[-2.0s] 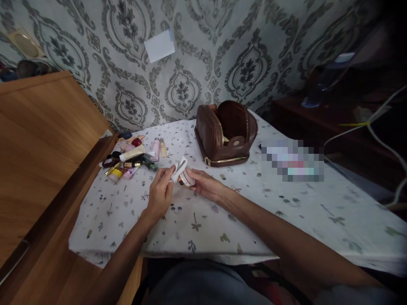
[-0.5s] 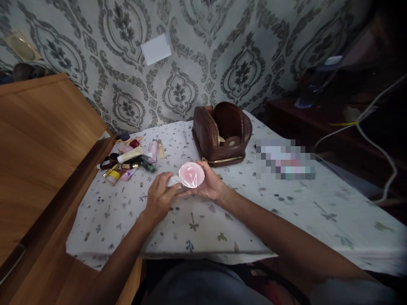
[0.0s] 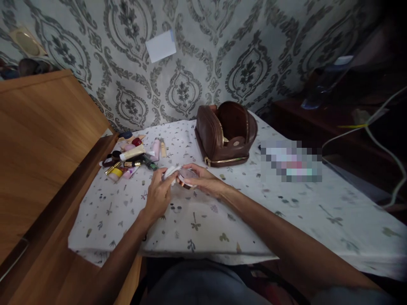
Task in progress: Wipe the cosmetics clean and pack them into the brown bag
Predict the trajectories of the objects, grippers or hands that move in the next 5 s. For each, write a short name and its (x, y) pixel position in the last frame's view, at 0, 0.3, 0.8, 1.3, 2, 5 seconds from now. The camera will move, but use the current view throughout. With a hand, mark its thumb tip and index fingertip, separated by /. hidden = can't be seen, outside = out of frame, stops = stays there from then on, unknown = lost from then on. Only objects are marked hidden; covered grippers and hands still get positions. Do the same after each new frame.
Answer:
white wipe: (170, 173) (169, 176) (167, 178) (174, 186) (174, 171) (190, 176)
round pink compact: (184, 180) (185, 176) (180, 184) (185, 178) (188, 167) (225, 105)
left hand: (166, 183)/(177, 171) (164, 184)/(173, 171) (165, 183)/(171, 171) (170, 189)/(181, 184) (179, 168)/(179, 163) (188, 170)/(189, 170)
right hand: (183, 180)/(182, 168) (183, 188)/(182, 163) (178, 197)/(176, 176) (180, 191)/(181, 172) (185, 171)/(186, 168) (226, 120)/(225, 119)

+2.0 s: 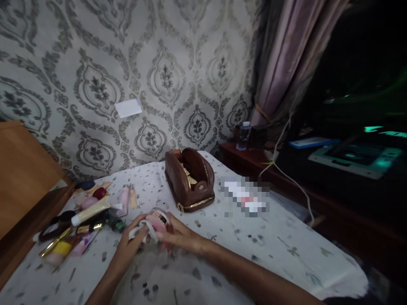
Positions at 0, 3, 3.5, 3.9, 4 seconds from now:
white wipe: (144, 229) (163, 231) (161, 231) (159, 229) (156, 229)
round pink compact: (158, 223) (186, 152) hidden hidden hidden
left hand: (149, 225)/(150, 216) (159, 224)/(162, 222) (158, 224)/(161, 221) stops
right hand: (155, 231)/(157, 224) (189, 164)/(188, 164) unknown

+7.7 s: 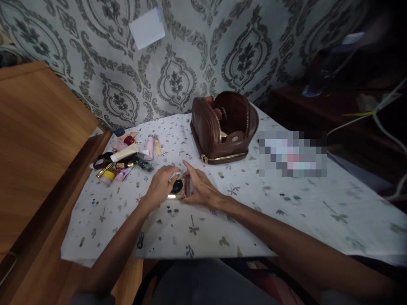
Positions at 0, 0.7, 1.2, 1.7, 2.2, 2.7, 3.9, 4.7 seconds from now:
white wipe: (174, 176) (185, 196) (167, 178) (158, 187) (168, 197) (180, 195) hidden hidden
square gold compact: (177, 186) (177, 183) (175, 186) (175, 186) (174, 186) (175, 184) (178, 186) (186, 185)
left hand: (176, 174)/(182, 173) (180, 196)/(191, 199) (169, 175)/(176, 174) (163, 184)/(168, 180) (163, 202)/(173, 195) (172, 202)/(185, 193) (173, 190)/(182, 186) (181, 184)/(190, 187)

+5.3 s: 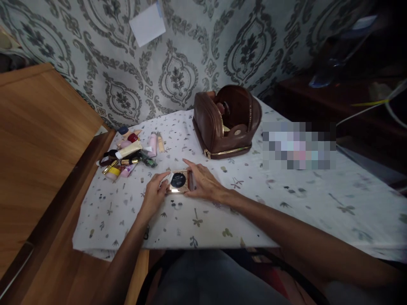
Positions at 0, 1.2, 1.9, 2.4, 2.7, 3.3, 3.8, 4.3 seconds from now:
white wipe: (167, 180) (163, 177) (167, 179) (168, 178) (185, 177) (167, 175) (170, 175) (173, 174)
square gold compact: (179, 181) (176, 180) (184, 177) (182, 176) (189, 178) (179, 175) (188, 173) (185, 173)
left hand: (166, 180)/(171, 173) (160, 180)/(165, 171) (168, 179)/(174, 170) (164, 182)/(171, 170) (176, 186)/(185, 171) (164, 180)/(170, 167) (176, 183)/(184, 169) (170, 177)/(176, 165)
right hand: (185, 193)/(182, 158) (186, 185)/(183, 180) (189, 180)/(184, 165) (186, 182)/(185, 180) (188, 182)/(185, 180) (187, 180)/(181, 173) (190, 179)/(188, 179) (189, 175)/(188, 169)

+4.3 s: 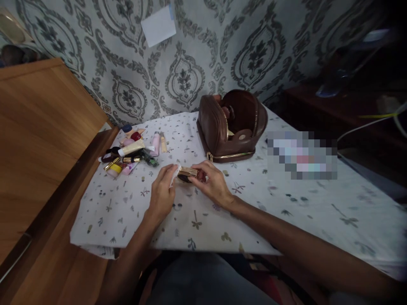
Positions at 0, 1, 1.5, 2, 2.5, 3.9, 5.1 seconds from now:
white wipe: (175, 175) (190, 173) (177, 171) (177, 174) (177, 177) (165, 188) (166, 185)
square gold compact: (187, 174) (192, 178) (188, 175) (195, 174) (189, 174) (180, 181) (179, 184)
left hand: (172, 177)/(179, 165) (178, 181)/(191, 169) (171, 175)/(180, 162) (185, 181)/(193, 171) (169, 180)/(178, 169) (162, 189)/(170, 184) (160, 189)/(173, 180)
right hand: (191, 177)/(190, 170) (192, 182)/(192, 181) (191, 178)/(191, 161) (191, 180)/(192, 157) (192, 176)/(188, 176) (180, 194)/(182, 169) (187, 194)/(182, 173)

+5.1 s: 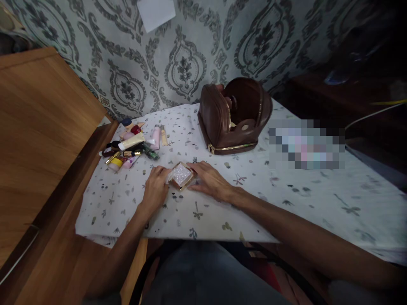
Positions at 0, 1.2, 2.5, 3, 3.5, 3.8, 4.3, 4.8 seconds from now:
white wipe: (168, 178) hidden (168, 175) (182, 194) (188, 190) (184, 172) (189, 178) (164, 177)
square gold compact: (181, 176) (181, 174) (182, 178) (182, 177) (187, 174) (186, 178) (189, 182) (178, 181)
left hand: (162, 182)/(174, 173) (191, 189)/(197, 188) (162, 178)/(176, 167) (172, 192)/(189, 188) (182, 186)/(198, 184) (176, 171)/(191, 169) (181, 175)/(195, 176) (159, 182)/(170, 171)
right hand: (189, 186)/(183, 165) (191, 186)/(187, 172) (189, 189)/(182, 171) (189, 189)/(183, 170) (190, 189)/(182, 168) (189, 189)/(184, 160) (192, 187)/(188, 153) (187, 189)/(180, 174)

